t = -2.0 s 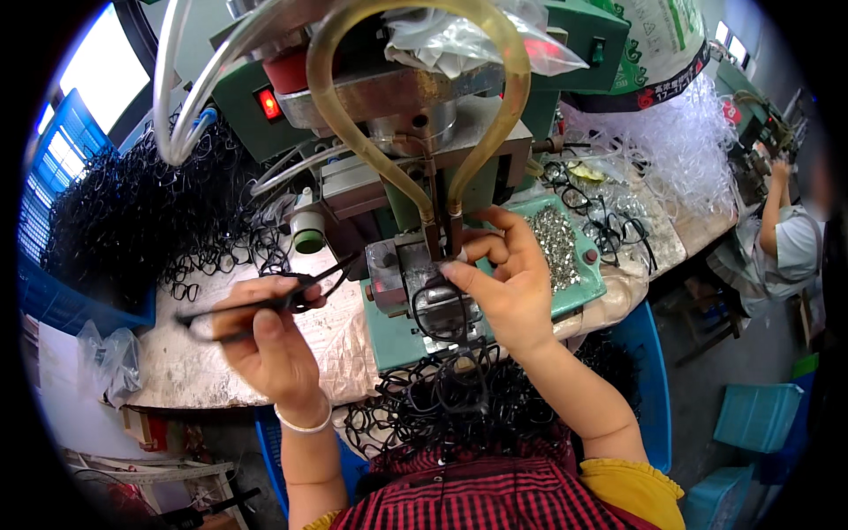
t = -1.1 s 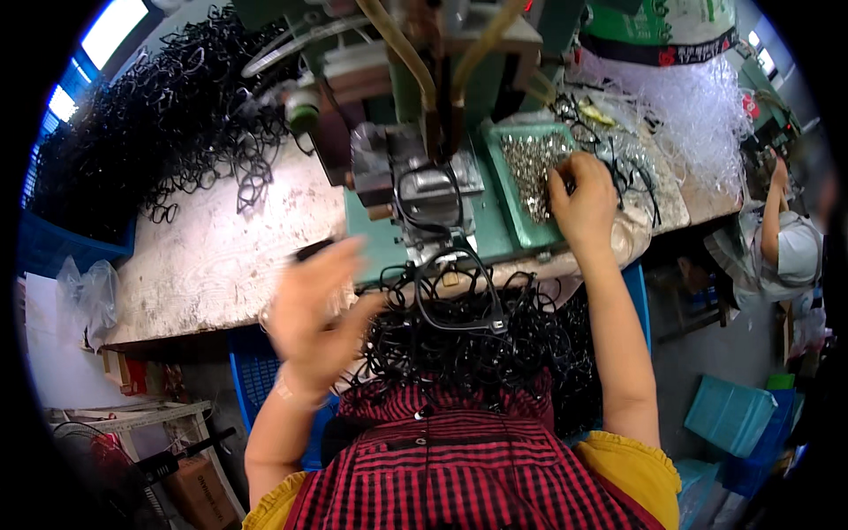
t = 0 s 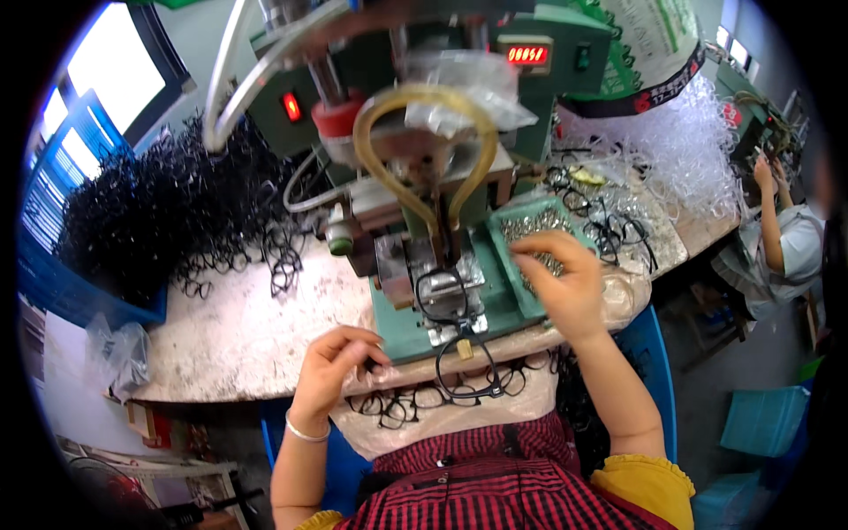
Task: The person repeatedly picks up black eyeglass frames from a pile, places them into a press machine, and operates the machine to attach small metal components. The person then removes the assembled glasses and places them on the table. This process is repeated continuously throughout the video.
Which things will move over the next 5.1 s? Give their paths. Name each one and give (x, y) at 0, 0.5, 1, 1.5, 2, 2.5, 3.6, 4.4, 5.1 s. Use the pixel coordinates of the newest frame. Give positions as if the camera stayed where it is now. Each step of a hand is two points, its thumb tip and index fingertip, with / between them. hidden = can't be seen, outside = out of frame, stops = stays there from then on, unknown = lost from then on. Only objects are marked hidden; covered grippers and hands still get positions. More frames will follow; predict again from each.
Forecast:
large heap of black eyeglass frames: (179, 212) (179, 212) (179, 212) (179, 212) (179, 212) (179, 212) (179, 212) (224, 191) (246, 221)
handful of black eyeglass frames: (504, 379) (504, 379) (504, 379) (504, 379) (503, 368) (582, 400) hidden hidden hidden
left hand: (363, 343)/(376, 340) (334, 247)/(345, 234) (335, 207)/(343, 193) (409, 416)/(415, 387) (440, 417)/(421, 387) (323, 467)/(312, 460) (194, 247)/(200, 264) (214, 225)/(218, 238) (244, 237)/(243, 257)
right hand: (524, 261)/(520, 246) (460, 254)/(478, 210) (446, 259)/(467, 219) (517, 328)/(509, 288) (496, 384)/(493, 369) (589, 414)/(584, 400) (219, 222)/(215, 221) (265, 129)/(278, 106) (295, 135)/(297, 118)

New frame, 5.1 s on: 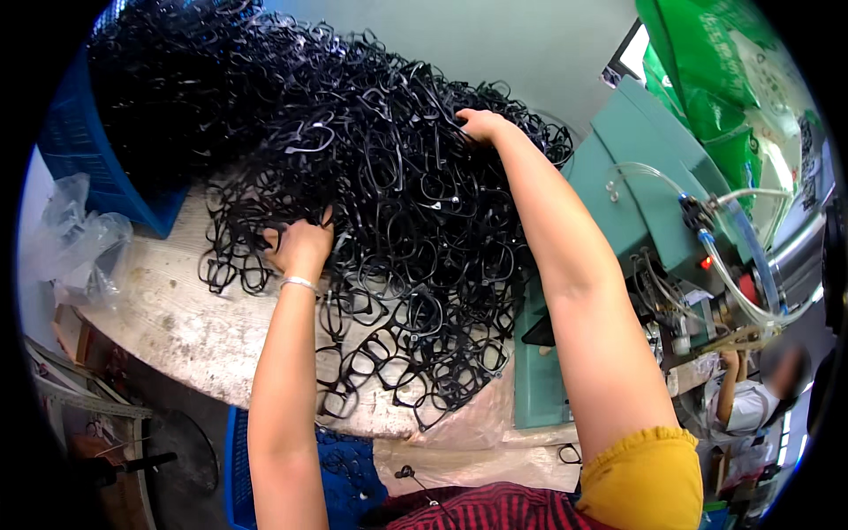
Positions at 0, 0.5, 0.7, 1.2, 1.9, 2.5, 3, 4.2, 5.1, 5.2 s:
black eyeglass frame: hidden hidden hidden hidden hidden (567, 416) (534, 456) stops
black eyeglass frame: hidden hidden hidden hidden hidden hidden hidden (427, 380) (641, 425) (636, 425)
large heap of black eyeglass frames: (378, 205) (370, 220) (352, 199) (586, 299) stops
left hand: (330, 209)/(304, 227) (288, 228)/(264, 235) (203, 232)/(189, 228) (316, 334)/(292, 307) (447, 423)/(443, 389) (620, 440)/(646, 432) (585, 442)/(610, 422) (470, 312)/(458, 314) (631, 438)/(643, 427) (627, 437)/(639, 426)
right hand: (452, 136)/(455, 116) (335, 367)/(327, 348) (377, 321)/(361, 304) (537, 443)/(537, 430) (543, 518)/(539, 511) (638, 368)/(642, 367) (638, 362)/(641, 357) (645, 375)/(647, 369) (628, 377)/(632, 371) (632, 368)/(636, 364)

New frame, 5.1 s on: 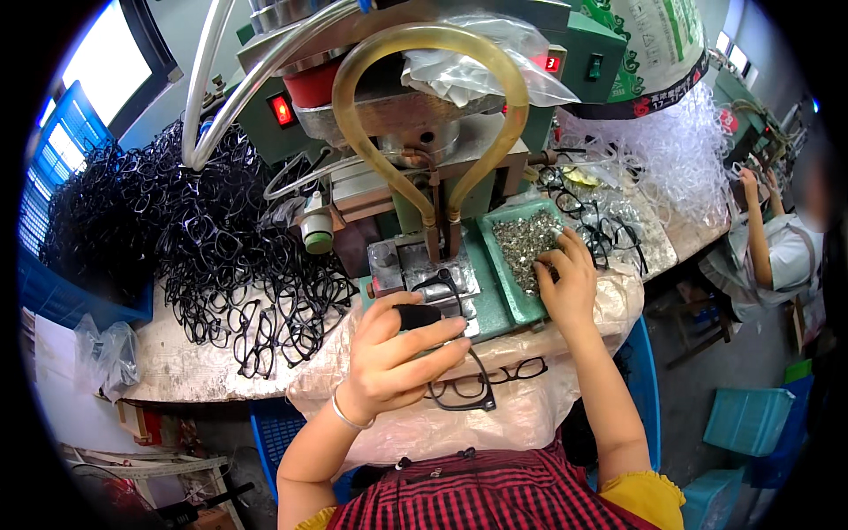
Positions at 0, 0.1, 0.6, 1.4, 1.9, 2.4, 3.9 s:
black eyeglass frame: hidden hidden (245, 352) (261, 346) (263, 337) (285, 286) (482, 337)
left hand: (455, 361)/(463, 344) (455, 359)/(461, 343) (392, 343)/(392, 322) (249, 331)/(239, 330) (280, 294)/(286, 295) (327, 279)/(318, 260) (162, 313)/(167, 317)
right hand: (542, 266)/(545, 256) (542, 253)/(547, 245) (565, 254)/(564, 249) (548, 269)/(550, 263) (465, 261)/(480, 226) (449, 287)/(472, 224) (546, 245)/(545, 235)

